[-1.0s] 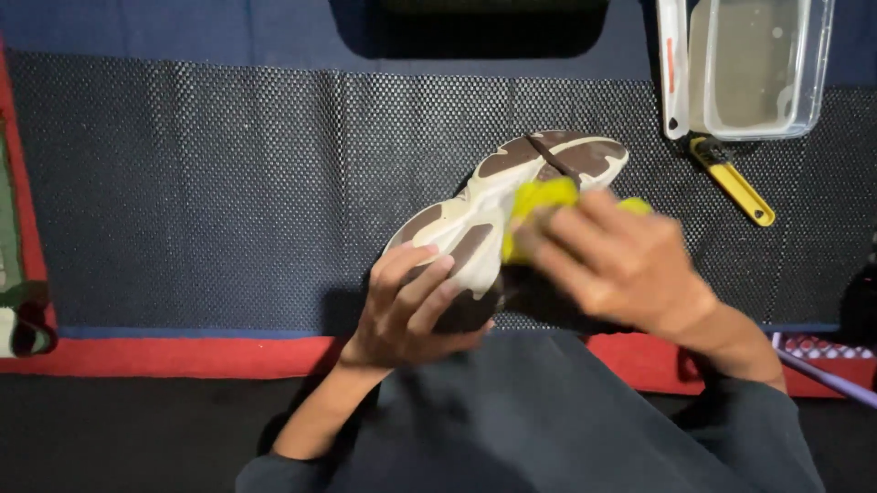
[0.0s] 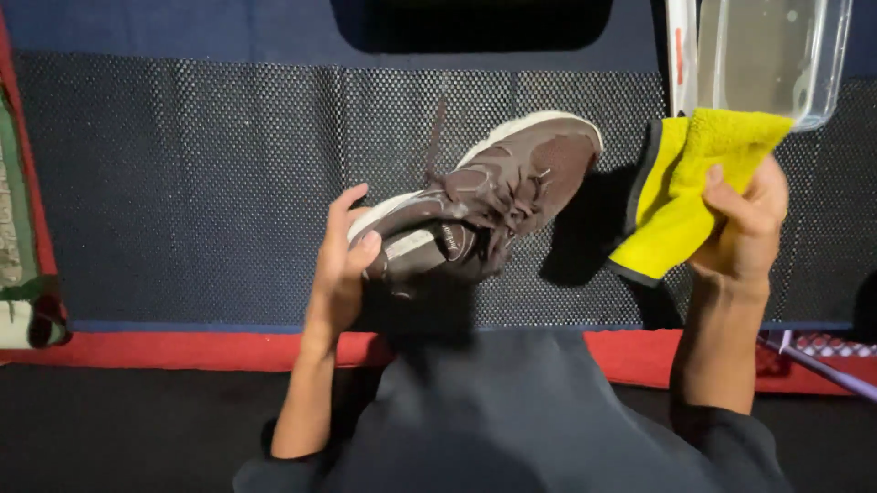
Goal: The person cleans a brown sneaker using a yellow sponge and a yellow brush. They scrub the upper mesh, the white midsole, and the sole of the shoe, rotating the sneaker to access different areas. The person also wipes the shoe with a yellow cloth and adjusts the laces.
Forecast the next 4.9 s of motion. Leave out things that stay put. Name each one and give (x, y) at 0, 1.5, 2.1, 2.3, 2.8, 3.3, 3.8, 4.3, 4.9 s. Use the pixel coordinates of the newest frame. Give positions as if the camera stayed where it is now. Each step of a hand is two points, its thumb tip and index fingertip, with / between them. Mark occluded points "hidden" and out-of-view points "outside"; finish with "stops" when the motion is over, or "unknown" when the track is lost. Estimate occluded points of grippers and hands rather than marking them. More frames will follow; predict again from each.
brown sneaker: (480, 199) (479, 169) (484, 157) (480, 160) (480, 163) (489, 144) stops
yellow cloth: (692, 189) (624, 233) stops
left hand: (371, 239)/(363, 188) (447, 252)/(433, 240) (470, 250)/(472, 223) (441, 219)/(412, 172) (427, 203)/(432, 170) (486, 170)/(484, 181) (495, 144)/(488, 139) (466, 180)/(453, 146) (501, 298)/(482, 241)
right hand: (703, 172)/(718, 138) (491, 245)/(504, 234) (635, 237)/(636, 176) (559, 193)/(595, 150) (540, 195)/(572, 136) (537, 177)/(558, 160) (513, 187)/(548, 150) (511, 288)/(521, 245) (533, 266)/(524, 253)

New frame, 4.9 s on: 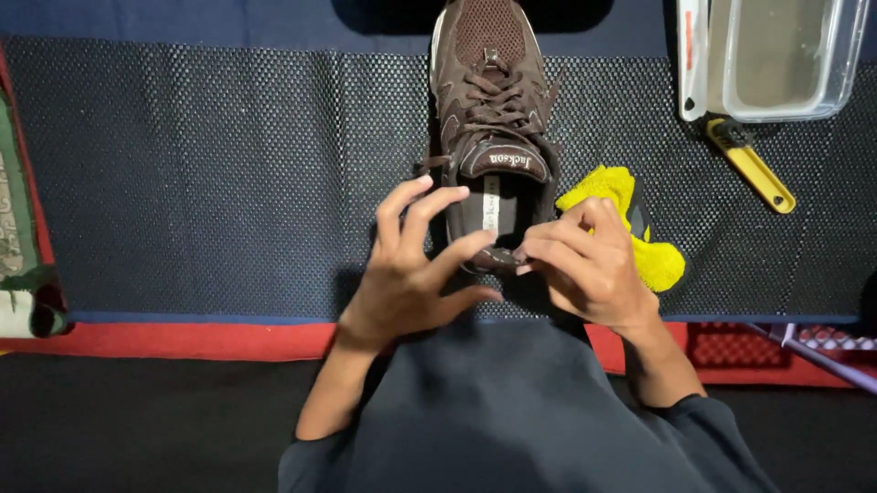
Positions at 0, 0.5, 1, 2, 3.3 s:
brown sneaker: (493, 130) (500, 129) (502, 123) (507, 121) (511, 120)
white-handled brush: (692, 49) (692, 49) (692, 49) outside (634, 112)
left hand: (502, 293)/(484, 234) (511, 264)/(484, 248) (524, 270)/(500, 246) (540, 267)/(520, 253) (537, 249)/(507, 242)
right hand: (536, 259)/(526, 246) (521, 252)/(514, 252) (534, 252)/(529, 237) (671, 29)/outside (674, 120)/(667, 126)

